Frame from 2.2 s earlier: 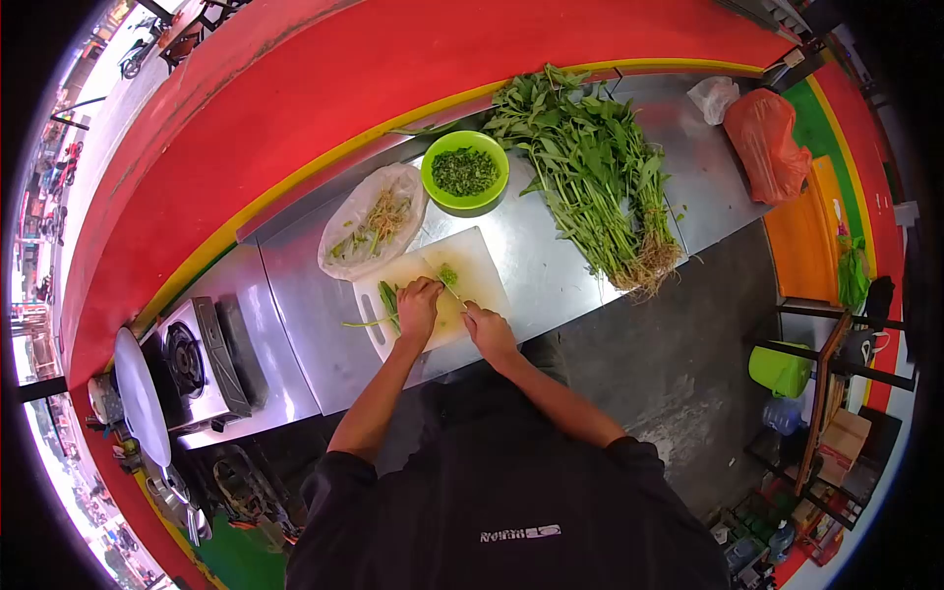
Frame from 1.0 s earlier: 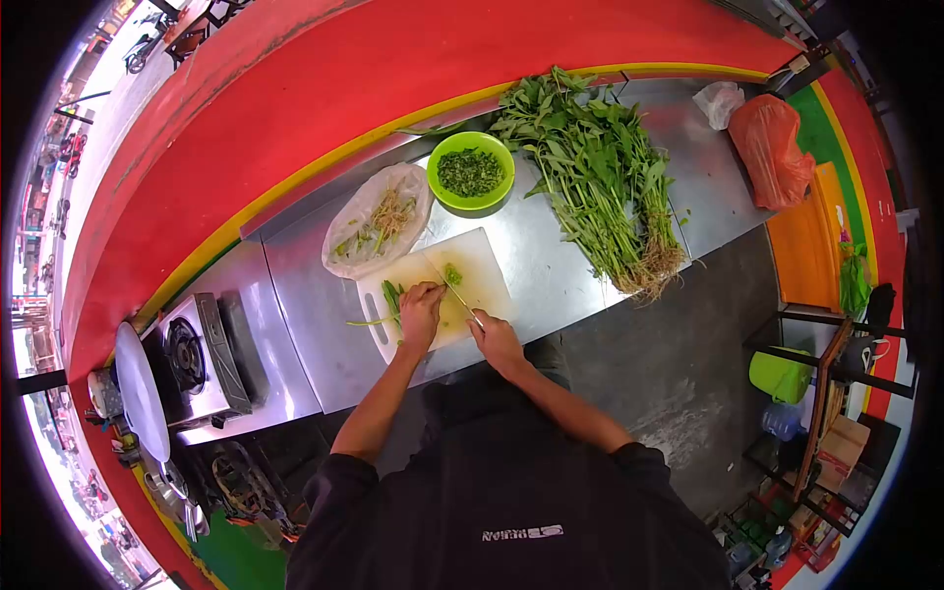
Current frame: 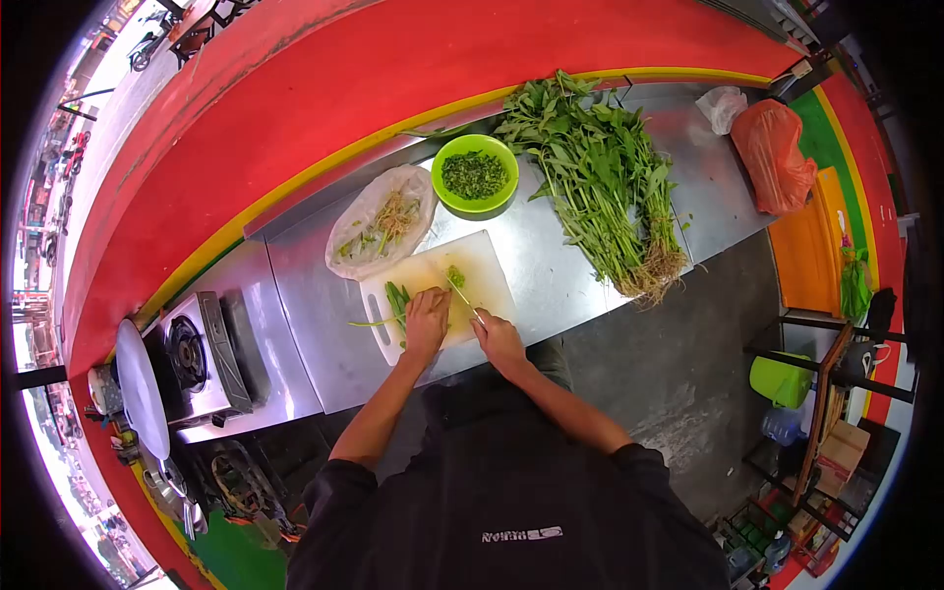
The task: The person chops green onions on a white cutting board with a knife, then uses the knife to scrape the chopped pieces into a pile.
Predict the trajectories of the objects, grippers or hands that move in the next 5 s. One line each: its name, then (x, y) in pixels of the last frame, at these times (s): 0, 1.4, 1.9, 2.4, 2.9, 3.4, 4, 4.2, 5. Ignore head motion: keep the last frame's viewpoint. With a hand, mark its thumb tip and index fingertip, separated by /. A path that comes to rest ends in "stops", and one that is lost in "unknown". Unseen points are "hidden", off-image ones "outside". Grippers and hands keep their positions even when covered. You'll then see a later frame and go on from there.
kitchen knife: (465, 299) (462, 291) (471, 291) (484, 299) (484, 310) (481, 307) (490, 308) stops
left hand: (444, 304)/(449, 289) (449, 306)/(447, 284) (460, 320)/(475, 289) (453, 309)/(465, 274) (450, 321)/(468, 285) (467, 331)/(490, 295) (441, 314)/(453, 273) (447, 321)/(469, 287) (442, 289)/(435, 288)
right hand: (472, 318)/(477, 311) (482, 319)/(480, 312) (499, 325)/(496, 305) (510, 328)/(507, 307) (513, 333)/(507, 315) (510, 326)/(508, 313) (518, 329)/(517, 315) (516, 330)/(515, 315) (520, 333)/(516, 327)

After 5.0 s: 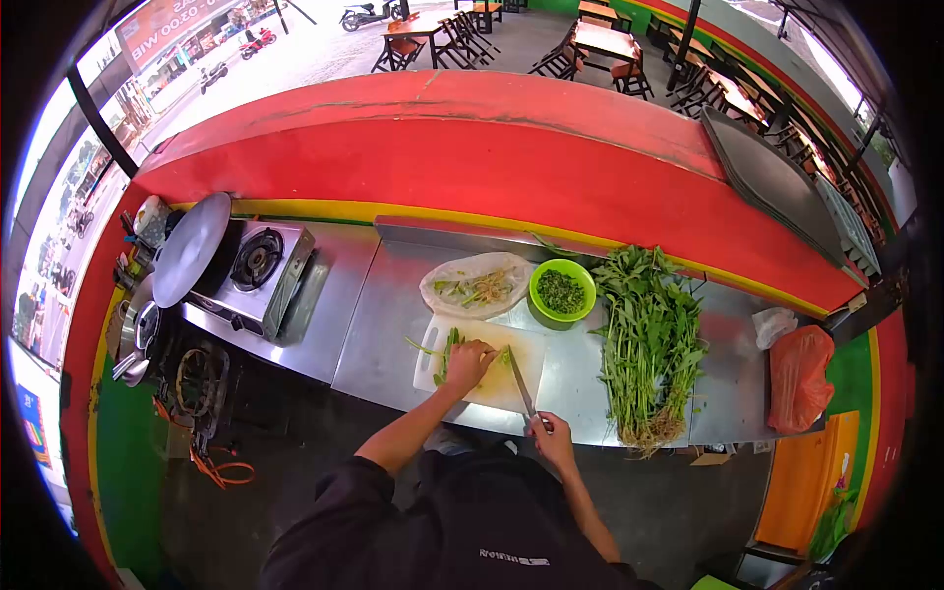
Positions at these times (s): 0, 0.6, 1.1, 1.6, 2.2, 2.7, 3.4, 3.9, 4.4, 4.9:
kitchen knife: (522, 386) (521, 385) (513, 402) (510, 398) (505, 386) (503, 382) (500, 383) (499, 385) (497, 373) (495, 368)
left hand: (496, 352)/(491, 350) (509, 358)/(508, 348) (480, 373)/(484, 362) (483, 367)/(493, 360) (480, 370)/(494, 360) stops
right hand: (532, 415)/(530, 412) (530, 416)/(527, 412) (526, 432)/(527, 415) (517, 431)/(519, 412) (513, 421)/(514, 400) (509, 418)/(511, 396) (506, 415)/(508, 395) (505, 420)/(508, 401) (504, 408)/(506, 388) (497, 401)/(501, 381)

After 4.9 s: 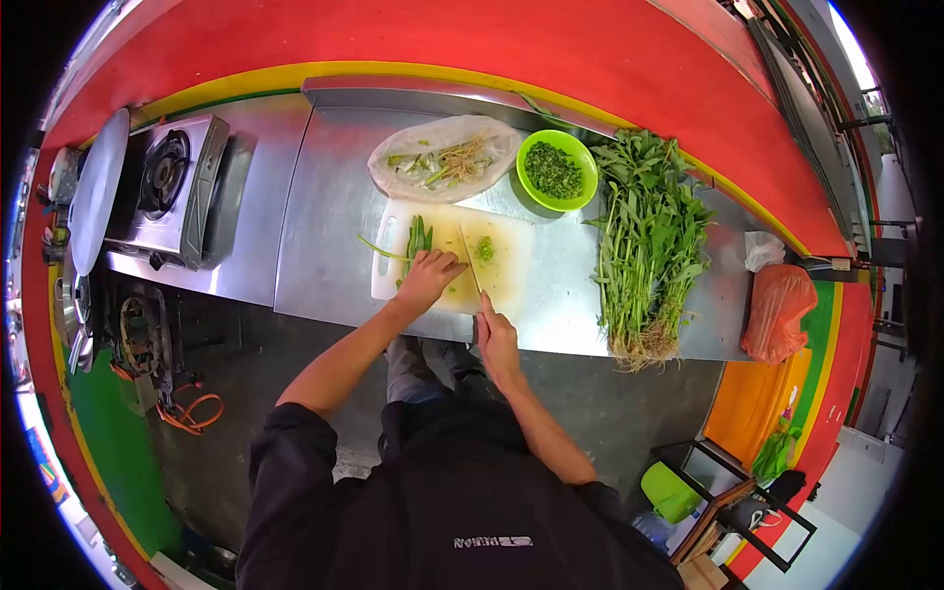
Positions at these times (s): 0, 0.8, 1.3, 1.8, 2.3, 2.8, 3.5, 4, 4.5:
kitchen knife: (474, 270) (468, 267) (468, 267) (477, 267) (477, 278) (464, 277) (469, 306) (486, 287) (482, 295)
left hand: (448, 273)/(464, 263) (447, 271)/(463, 262) (445, 273)/(463, 263) (446, 269)/(457, 258) (438, 269)/(441, 265) (440, 283)/(446, 280) (417, 254)/(421, 247) (445, 270)/(456, 263) (446, 274)/(460, 265)
right hand: (478, 312)/(483, 287) (473, 310)/(479, 284) (472, 311)/(478, 285) (482, 308)/(488, 285) (488, 318)/(490, 297) (479, 310)/(480, 292) (486, 342)/(487, 320) (499, 332)/(502, 311) (493, 337)/(495, 315)

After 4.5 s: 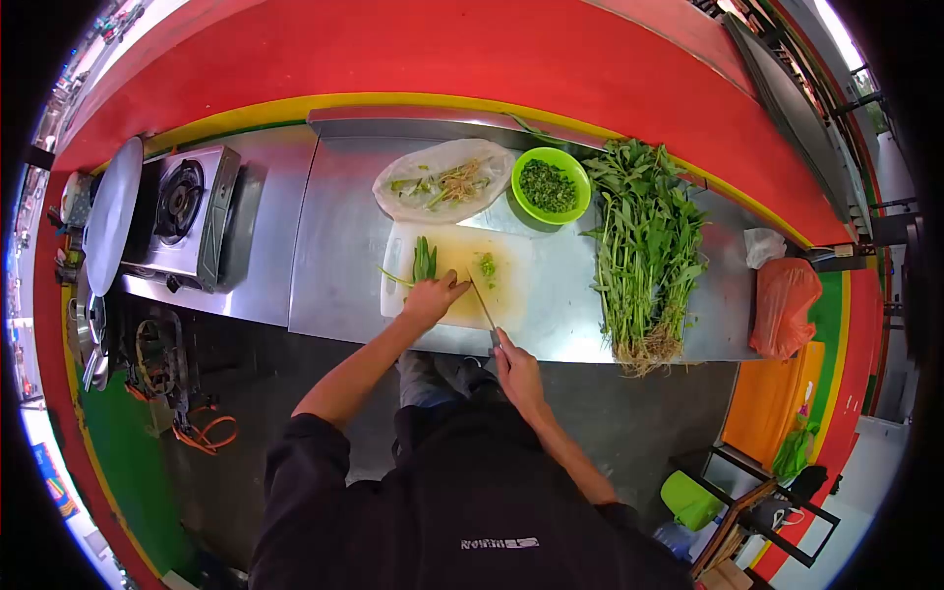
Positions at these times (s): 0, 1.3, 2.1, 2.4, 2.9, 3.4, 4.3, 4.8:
kitchen knife: (485, 308) (476, 300) (470, 294) (470, 291) stops
right hand: (497, 347)/(499, 326) (485, 334)/(488, 311) (481, 331)/(483, 308) (477, 329)/(481, 307) (475, 325)/(478, 303) stops

